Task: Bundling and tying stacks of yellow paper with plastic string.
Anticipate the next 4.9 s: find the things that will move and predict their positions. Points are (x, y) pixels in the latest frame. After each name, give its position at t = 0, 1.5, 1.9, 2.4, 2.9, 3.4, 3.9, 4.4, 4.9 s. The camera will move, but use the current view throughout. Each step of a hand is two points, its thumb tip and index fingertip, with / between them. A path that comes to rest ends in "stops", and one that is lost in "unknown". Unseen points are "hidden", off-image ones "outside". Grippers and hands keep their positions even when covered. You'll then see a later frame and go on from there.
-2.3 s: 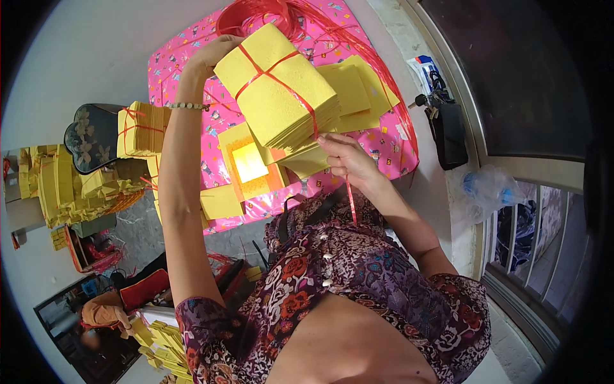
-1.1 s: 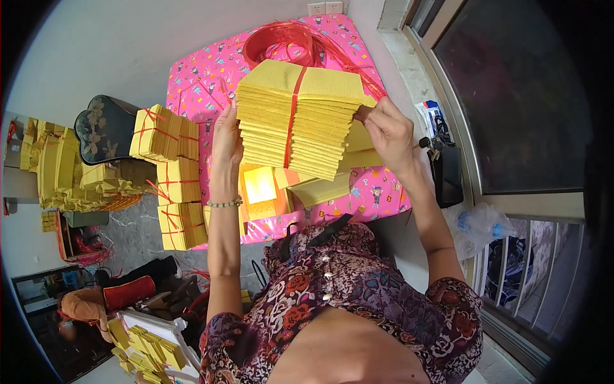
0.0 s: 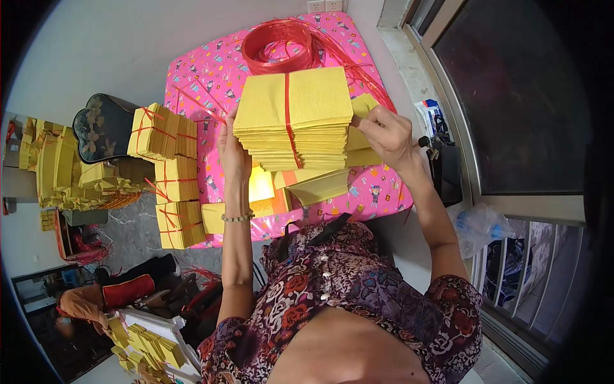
thick stack of yellow paper: (294, 115) (307, 115) stops
length of red plastic string: (288, 115) (327, 94) (338, 100) (337, 98) (330, 93) (327, 106) (340, 106) (338, 106) (343, 99)
left hand: (228, 119)/(240, 106) (351, 98)/(343, 95) (341, 94)/(346, 94) (332, 106)/(349, 95) (332, 100)/(338, 89) (315, 106)/(311, 102) (334, 95)/(331, 98) (328, 101)/(327, 104) (341, 106)/(337, 98)
right hand: (361, 125)/(356, 122) (348, 87)/(356, 74) (356, 113)/(354, 107) (344, 91)/(333, 91) (362, 88)/(380, 93) (362, 115)/(377, 123) (358, 110)/(368, 121) (358, 103)/(364, 110) (355, 98)/(364, 96)

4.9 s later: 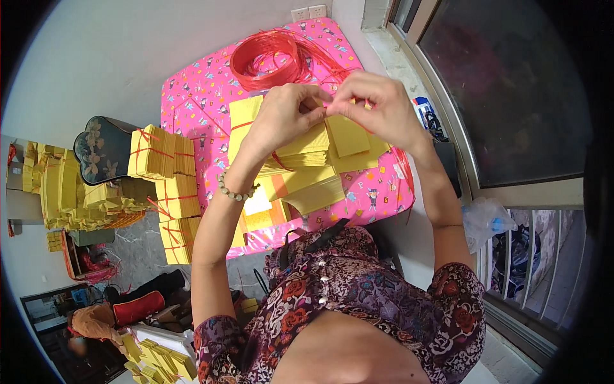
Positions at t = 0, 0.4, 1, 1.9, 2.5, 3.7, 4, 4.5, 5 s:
thick stack of yellow paper: (280, 130) (280, 130) (280, 130) (280, 130) (280, 130) (278, 152) (284, 139) (284, 133) (286, 134)
length of red plastic string: (326, 107) (326, 113) (326, 106) (322, 114) (320, 117) (295, 146) (296, 135) stops
left hand: (325, 113)/(322, 106) (322, 112)/(324, 110) (317, 111)/(322, 102) (311, 108)/(313, 99) (294, 122)/(298, 111) (248, 133)/(246, 135) (258, 120)/(252, 142) (257, 100)/(259, 106) (257, 103)/(264, 108)
right hand: (335, 105)/(345, 102) (335, 121)/(339, 118) (329, 113)/(327, 105) (335, 108)/(337, 107) (350, 114)/(350, 115) (330, 124)/(332, 103) (323, 114)/(330, 112) (312, 98)/(312, 88) (315, 104)/(319, 87)

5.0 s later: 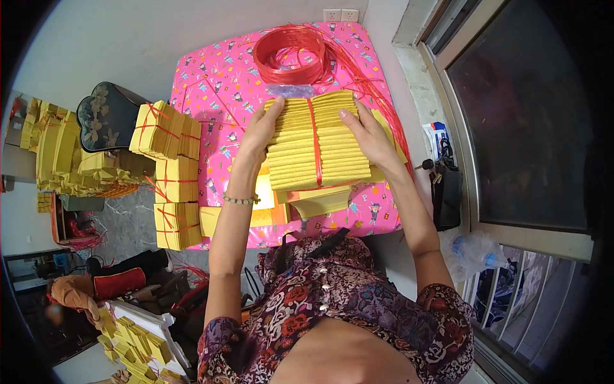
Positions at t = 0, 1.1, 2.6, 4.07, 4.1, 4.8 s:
length of red plastic string: (317, 140) (318, 143) (317, 121) stops
left hand: (282, 99)/(286, 105) (290, 116)/(285, 106) (363, 160)/(356, 130) (364, 157)/(357, 132) (363, 156)/(357, 131) (369, 162)/(370, 136)
right hand: (342, 113)/(346, 95) (352, 106)/(348, 97) (363, 128)/(360, 128) (348, 119)/(342, 102) (347, 119)/(342, 103) (357, 124)/(351, 116)

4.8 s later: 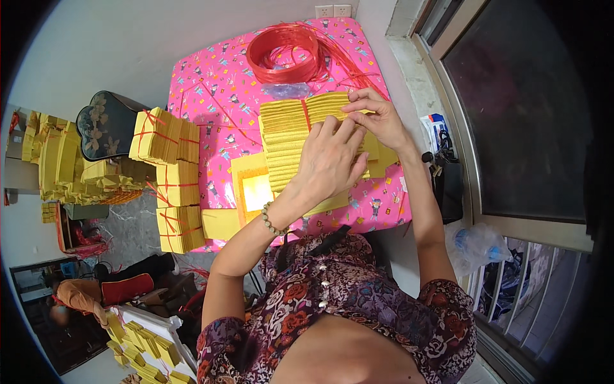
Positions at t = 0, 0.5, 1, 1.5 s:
length of red plastic string: (307, 116) (307, 116) (307, 141) (307, 144)
left hand: (364, 155)/(363, 129) (361, 156)/(363, 131) (252, 120)/(260, 109) (278, 137)/(260, 117)
right hand: (351, 117)/(345, 110) (352, 120)/(345, 110) (363, 122)/(355, 103) (369, 125)/(354, 107)

